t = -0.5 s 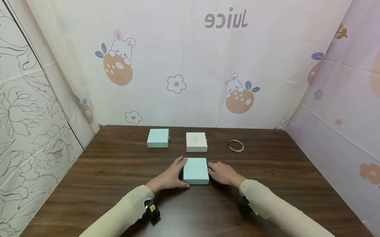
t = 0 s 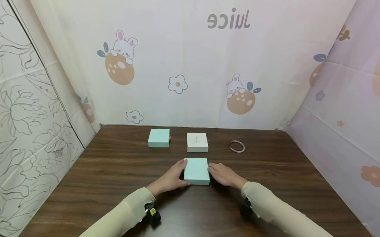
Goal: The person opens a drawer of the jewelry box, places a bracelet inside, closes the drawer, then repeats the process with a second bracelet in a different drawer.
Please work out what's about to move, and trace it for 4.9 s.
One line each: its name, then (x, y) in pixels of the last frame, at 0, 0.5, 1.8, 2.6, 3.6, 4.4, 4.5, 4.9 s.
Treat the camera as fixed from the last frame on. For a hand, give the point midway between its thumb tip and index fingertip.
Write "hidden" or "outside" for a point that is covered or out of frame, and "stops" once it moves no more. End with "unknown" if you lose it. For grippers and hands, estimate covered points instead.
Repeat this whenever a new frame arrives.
mint green jewelry box: (197, 171) (198, 171) (220, 150) (222, 138) (220, 140) stops
left hand: (195, 172) (196, 171) (219, 151) (224, 140) (221, 143) (218, 148) stops
right hand: (216, 172) (215, 172) (234, 148) (237, 135) (234, 138) (234, 143) stops

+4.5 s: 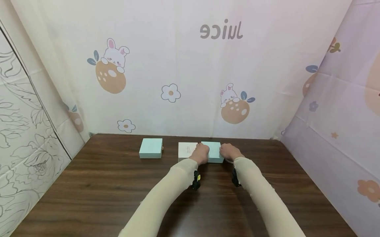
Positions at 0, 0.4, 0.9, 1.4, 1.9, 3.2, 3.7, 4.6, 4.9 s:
mint green jewelry box: (151, 148) (151, 148) (151, 148) (151, 148) (151, 148) (153, 148) (152, 149) (155, 152) (158, 155)
left hand: (211, 158) (211, 157) (210, 158) (184, 146) (160, 146) (154, 151) (154, 150) (156, 153) (159, 157)
right hand: (228, 153) (228, 153) (231, 149) (221, 145) (198, 144) (166, 150) (165, 150) (171, 157) (174, 160)

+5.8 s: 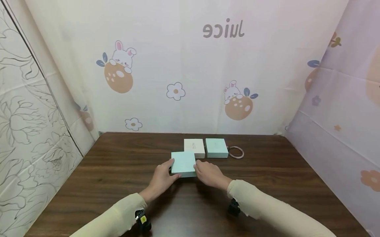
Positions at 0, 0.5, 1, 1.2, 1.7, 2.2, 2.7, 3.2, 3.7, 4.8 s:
mint green jewelry box: (183, 164) (192, 172) (193, 175) stops
left hand: (184, 168) (191, 175) (192, 178) (192, 178) (194, 173) stops
right hand: (202, 170) (210, 179) (212, 182) (212, 182) (214, 175) (213, 175) (212, 176) (213, 176) (218, 176) (220, 176)

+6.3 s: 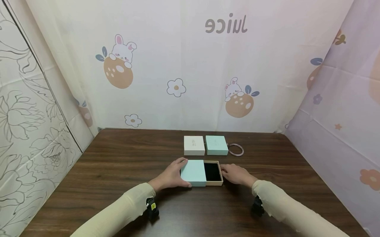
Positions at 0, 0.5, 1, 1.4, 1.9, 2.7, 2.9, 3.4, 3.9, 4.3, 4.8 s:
pale pink bangle bracelet: (236, 149) (236, 149) (236, 149) (236, 149) (236, 149) (235, 150) (235, 150) (238, 151) (238, 151) (236, 153) (228, 158)
right hand: (226, 174) (228, 174) (231, 173) (242, 160) (251, 151) (248, 155) (249, 155) (252, 156) (253, 157) (251, 158) (244, 161)

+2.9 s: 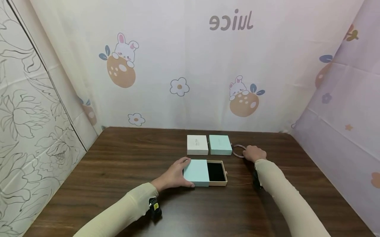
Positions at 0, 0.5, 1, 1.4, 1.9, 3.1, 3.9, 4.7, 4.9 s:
pale pink bangle bracelet: (239, 151) (242, 151) (242, 151) (240, 153) (232, 158) (219, 168) (215, 169) stops
right hand: (254, 156) (256, 156) (258, 157) (256, 158) (248, 162) (235, 169) (230, 169) stops

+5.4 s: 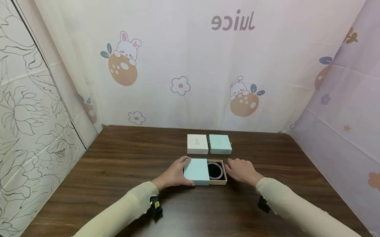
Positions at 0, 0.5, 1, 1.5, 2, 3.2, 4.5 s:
right hand: (235, 169) (231, 174) (231, 175) (230, 175) (229, 174) (220, 174) (214, 173)

